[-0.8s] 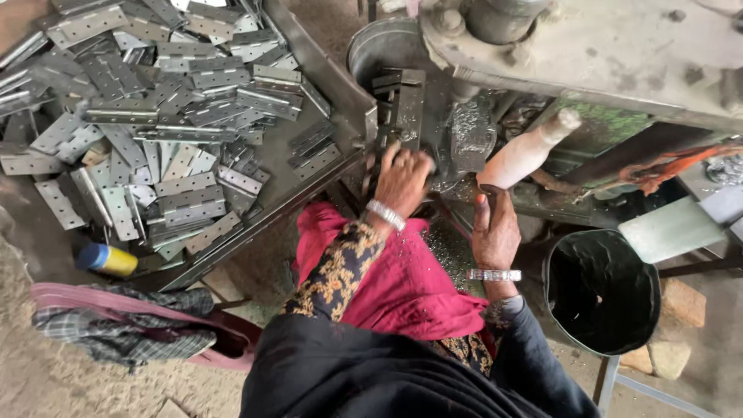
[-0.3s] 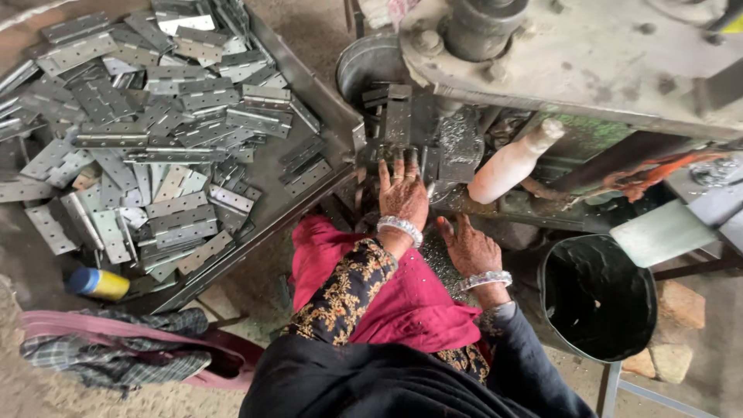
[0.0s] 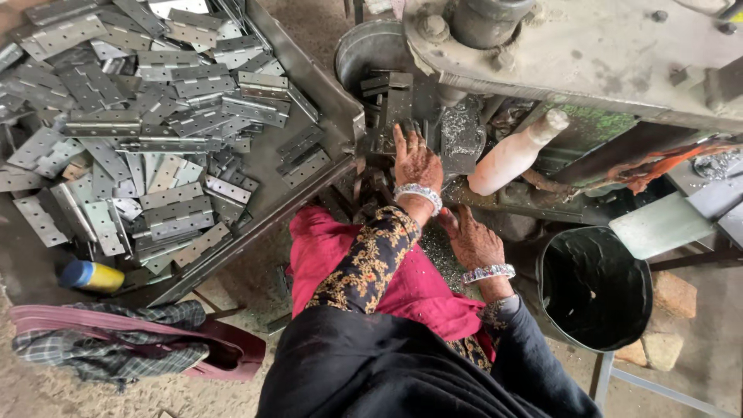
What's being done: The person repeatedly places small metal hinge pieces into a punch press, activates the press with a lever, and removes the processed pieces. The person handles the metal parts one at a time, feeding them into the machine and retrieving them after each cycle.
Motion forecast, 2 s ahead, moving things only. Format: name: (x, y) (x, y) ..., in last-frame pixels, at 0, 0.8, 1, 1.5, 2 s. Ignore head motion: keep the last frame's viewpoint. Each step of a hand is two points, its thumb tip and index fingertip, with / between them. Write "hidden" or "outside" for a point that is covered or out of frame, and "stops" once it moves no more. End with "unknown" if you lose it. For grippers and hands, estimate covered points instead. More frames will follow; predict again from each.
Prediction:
dark metal hinge: (413, 137) (411, 126) (413, 120) (416, 116) (421, 133)
metal press lever: (450, 223) (436, 233) (442, 226) (440, 234) (444, 224)
left hand: (435, 160)/(425, 154) (425, 148)/(420, 143) (427, 141)/(420, 137) (428, 137)/(422, 129) (334, 156)/(331, 145)
right hand: (447, 217)/(460, 214) (439, 237)/(450, 242) (451, 236)/(442, 216) (443, 239)/(453, 231) (460, 203)/(480, 185)

